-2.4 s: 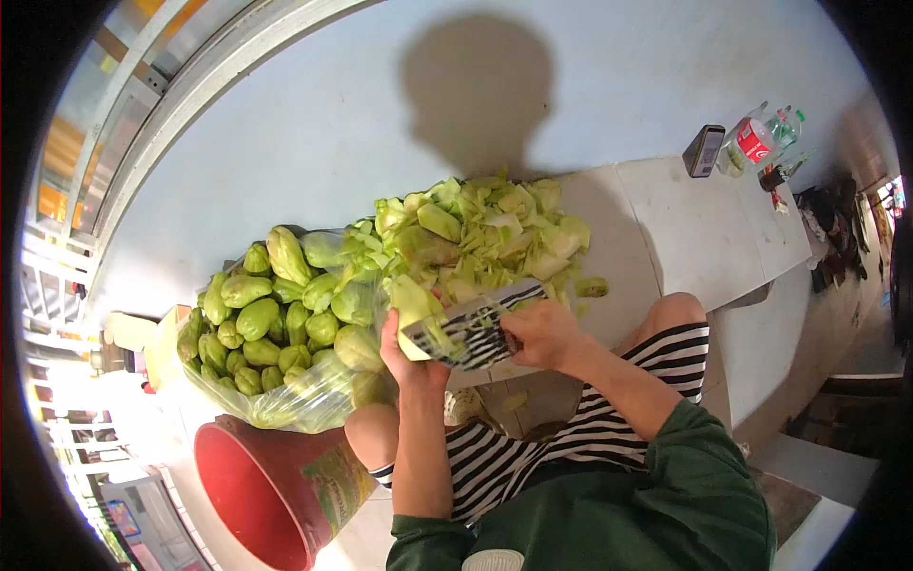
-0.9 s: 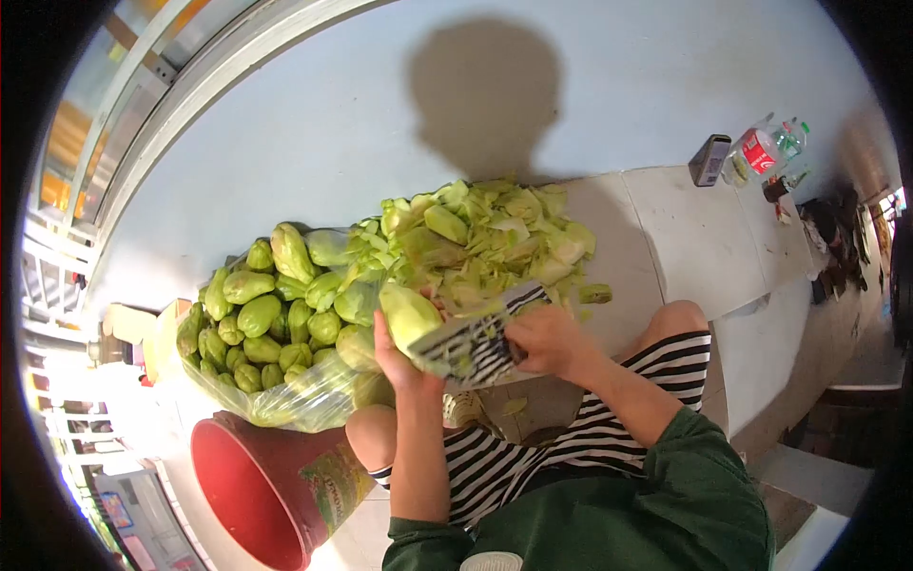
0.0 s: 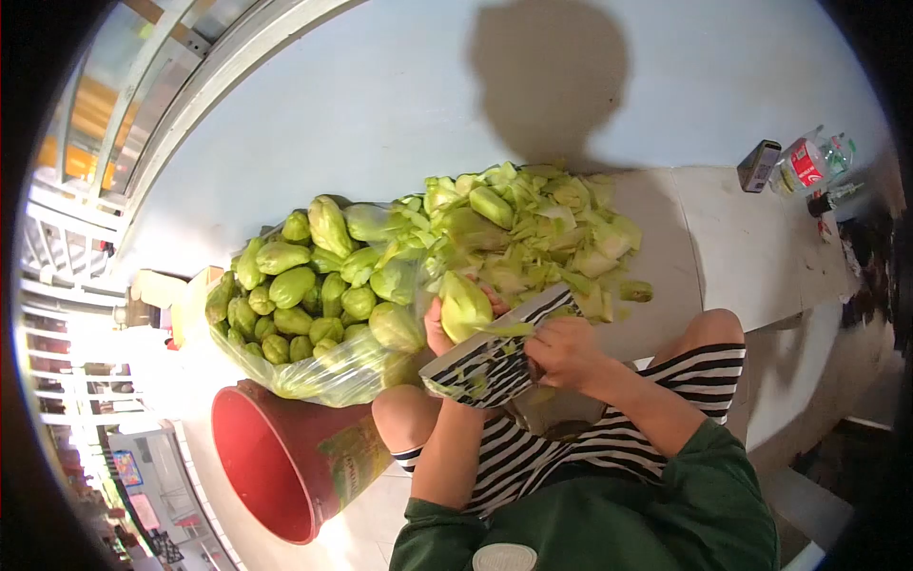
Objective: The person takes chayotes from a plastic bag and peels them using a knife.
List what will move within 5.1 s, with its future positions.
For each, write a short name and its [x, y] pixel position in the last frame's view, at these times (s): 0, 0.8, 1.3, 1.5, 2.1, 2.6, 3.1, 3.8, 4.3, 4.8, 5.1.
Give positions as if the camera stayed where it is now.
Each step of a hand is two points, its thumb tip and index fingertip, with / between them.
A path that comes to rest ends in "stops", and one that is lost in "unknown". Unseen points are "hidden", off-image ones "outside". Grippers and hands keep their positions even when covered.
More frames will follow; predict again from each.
peeled pale green chayote: [464, 307] [463, 302] [467, 310] [459, 316] [460, 317] [472, 326] [470, 328] [490, 332] [476, 306] [469, 325] [475, 328]
steel cleaver knife: [495, 353] [507, 335] [495, 361] [522, 302] [511, 323] [517, 316] [516, 322] [547, 248] [511, 352] [522, 321] [549, 247]
left hand: [432, 299]/[467, 278] [430, 301]/[466, 278] [435, 300]/[470, 279] [431, 299]/[457, 271] [432, 300]/[466, 270] [444, 313]/[476, 270] [444, 313]/[476, 265] [465, 324]/[504, 276] [455, 308]/[486, 267] [441, 310]/[474, 278] [443, 315]/[494, 273]
right hand: [533, 368]/[537, 354] [542, 349]/[548, 338] [539, 367]/[544, 352] [555, 334]/[564, 319] [545, 354]/[556, 336] [544, 352]/[563, 333] [552, 356]/[561, 341] [567, 292]/[581, 289] [553, 380]/[561, 354] [558, 344]/[567, 331] [571, 290]/[583, 286]

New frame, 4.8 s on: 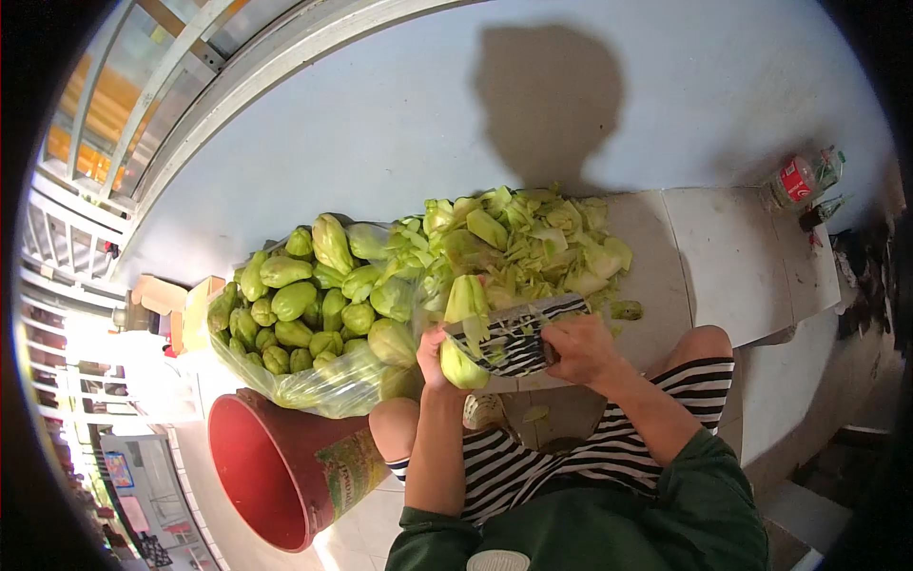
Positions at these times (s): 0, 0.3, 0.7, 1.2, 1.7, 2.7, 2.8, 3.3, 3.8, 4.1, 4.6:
peeled pale green chayote: [464, 340] [469, 342] [452, 321] [459, 325] [448, 331] [457, 332] [457, 334] [475, 342] [476, 341] [483, 351] [439, 352]
steel cleaver knife: [514, 337] [540, 268] [511, 347] [492, 371] [513, 326] [516, 306] [507, 324] [509, 321] [511, 329] [524, 287] [526, 295]
left hand: [438, 325]/[469, 296] [440, 328]/[487, 291] [411, 310]/[449, 282] [425, 317]/[470, 304] [413, 325]/[443, 299] [422, 338]/[459, 290] [426, 333]/[457, 287] [446, 346]/[482, 298] [445, 339]/[483, 289] [448, 355]/[492, 302] [399, 347]/[432, 312]
right hand: [548, 358]/[556, 346] [561, 309]/[573, 304] [545, 368]/[554, 352] [530, 376]/[534, 369] [542, 355]/[550, 340] [543, 346]/[556, 337] [540, 358]/[555, 347] [541, 354]/[553, 342] [540, 359]/[548, 347] [550, 327]/[562, 321] [555, 344]/[572, 315]

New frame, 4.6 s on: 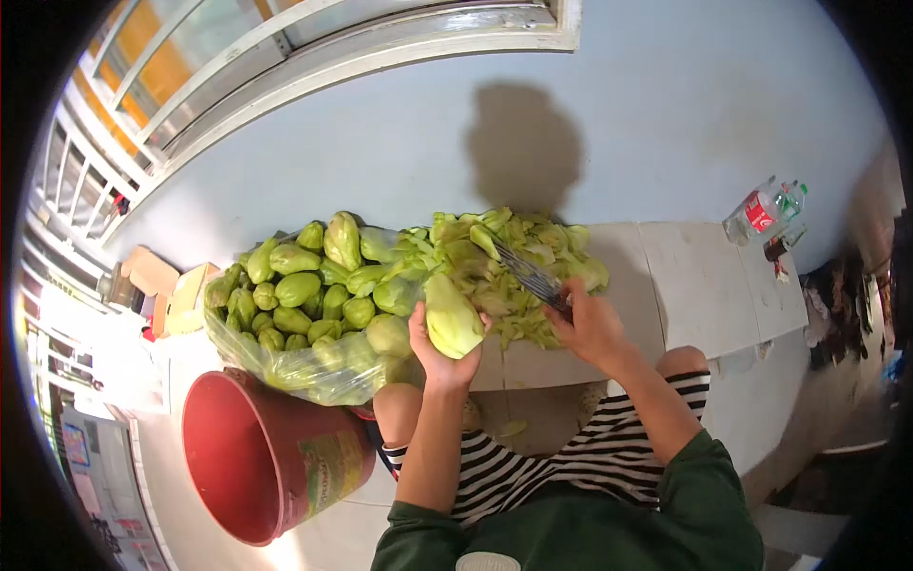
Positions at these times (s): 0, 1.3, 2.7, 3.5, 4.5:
peeled pale green chayote: [452, 317] [451, 268] [426, 267] [439, 275] [427, 263]
steel cleaver knife: [528, 274] [467, 304] [471, 277] [480, 275] [474, 287]
left hand: [419, 308]/[449, 283] [425, 259]/[458, 250] [404, 257]/[428, 245] [410, 268]/[434, 254] [400, 257]/[429, 243]
right hand: [551, 314]/[564, 293] [499, 308]/[483, 291] [501, 290]/[488, 268] [505, 286]/[494, 262] [501, 304]/[488, 270]

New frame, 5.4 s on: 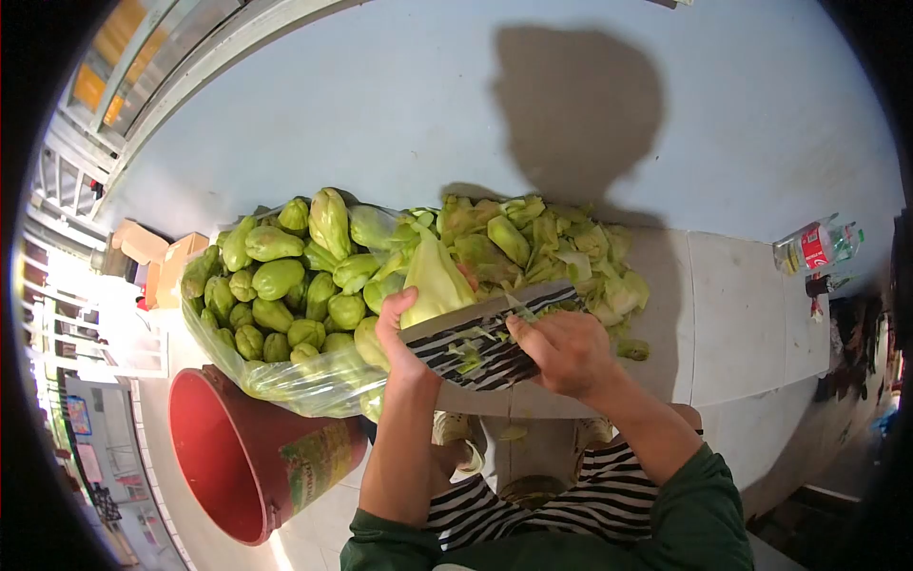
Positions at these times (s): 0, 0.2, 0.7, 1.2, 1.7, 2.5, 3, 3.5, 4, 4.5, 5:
peeled pale green chayote: [434, 287] [429, 296] [441, 306] [449, 314] [424, 297] [434, 296] [444, 306] [428, 286] [438, 291] [444, 289] [461, 299]
steel cleaver knife: [482, 340] [490, 322] [496, 312] [507, 285] [496, 308] [492, 319] [497, 312] [496, 310] [499, 304] [496, 313] [516, 265]
left hand: [406, 290]/[450, 262] [400, 292]/[439, 259] [410, 295]/[448, 265] [421, 299]/[454, 267] [388, 281]/[429, 256] [409, 286]/[445, 260] [420, 292]/[448, 260] [397, 273]/[435, 252] [402, 274]/[437, 252] [416, 277]/[450, 255] [430, 286]/[470, 262]
right hand: [522, 360]/[511, 319] [527, 348]/[516, 307] [529, 339]/[523, 301] [538, 312]/[535, 283] [518, 335]/[519, 294] [525, 344]/[518, 305] [526, 334]/[524, 300] [529, 330]/[521, 298] [525, 333]/[523, 289] [529, 335]/[523, 300] [552, 311]/[551, 272]

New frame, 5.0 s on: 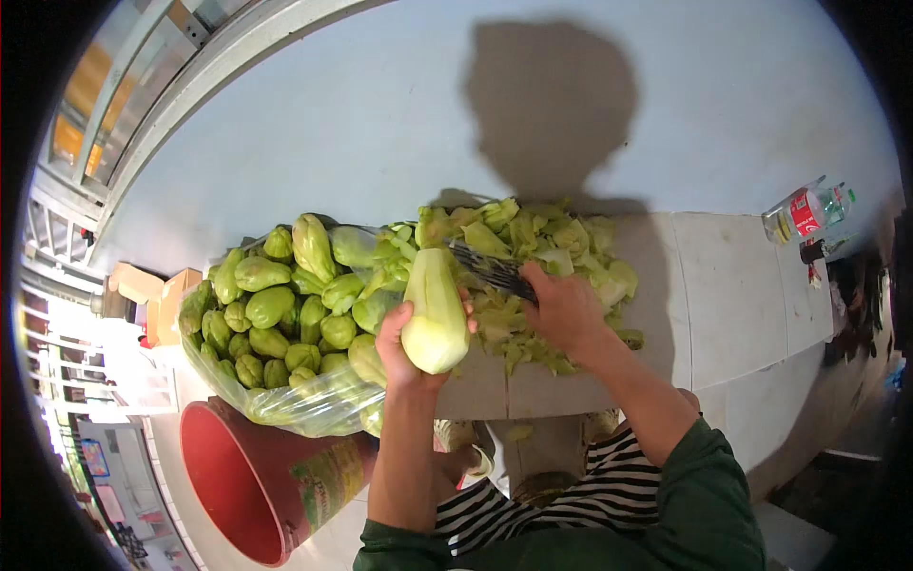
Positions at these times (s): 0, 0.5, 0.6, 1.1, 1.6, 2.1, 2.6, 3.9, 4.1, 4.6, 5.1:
peeled pale green chayote: [435, 313] [437, 316] [428, 315] [431, 304] [435, 320] [425, 310] [453, 298] [431, 292] [424, 288] [431, 305] [434, 295]
steel cleaver knife: [492, 271] [489, 273] [483, 303] [475, 324] [483, 301] [488, 262] [491, 264] [463, 342] [473, 318] [479, 302] [476, 312]
left hand: [401, 304]/[441, 275] [404, 310]/[445, 273] [396, 307]/[434, 275] [401, 306]/[437, 281] [404, 308]/[434, 281] [396, 307]/[430, 271] [411, 282]/[452, 276] [400, 280]/[437, 276] stops
right hand: [533, 313]/[527, 274] [531, 309]/[521, 272] [516, 323]/[503, 290] [513, 335]/[498, 307] [511, 325]/[501, 296] [519, 297]/[526, 276] [523, 292]/[525, 269] [498, 347]/[481, 334] [509, 328]/[490, 307] [513, 318]/[498, 300] [516, 320]/[501, 296]

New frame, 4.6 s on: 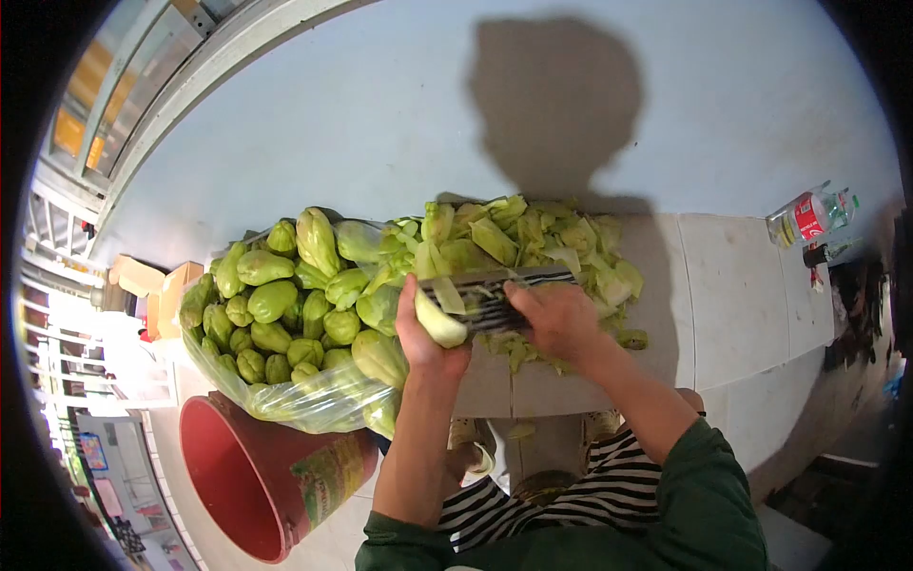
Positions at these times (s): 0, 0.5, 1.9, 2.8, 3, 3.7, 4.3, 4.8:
peeled pale green chayote: [439, 301] [442, 291] [441, 295] [448, 282] [445, 283] [435, 295] [451, 307] [468, 305]
steel cleaver knife: [488, 300] [485, 309] [514, 260] [486, 327] [485, 324] [512, 282] [503, 286] [520, 258]
left hand: [410, 279]/[444, 262] [405, 279]/[439, 265] [393, 280]/[441, 254] [411, 270]/[454, 253] [411, 272]/[450, 253] [395, 278]/[437, 255] [413, 284]/[447, 262] [432, 287]/[479, 277]
right hand: [522, 316]/[507, 297] [524, 318]/[510, 294] [547, 293]/[549, 272] [525, 330]/[506, 311] [522, 329]/[504, 309] [539, 313]/[528, 274] [534, 317]/[523, 281] [547, 288]/[548, 264]

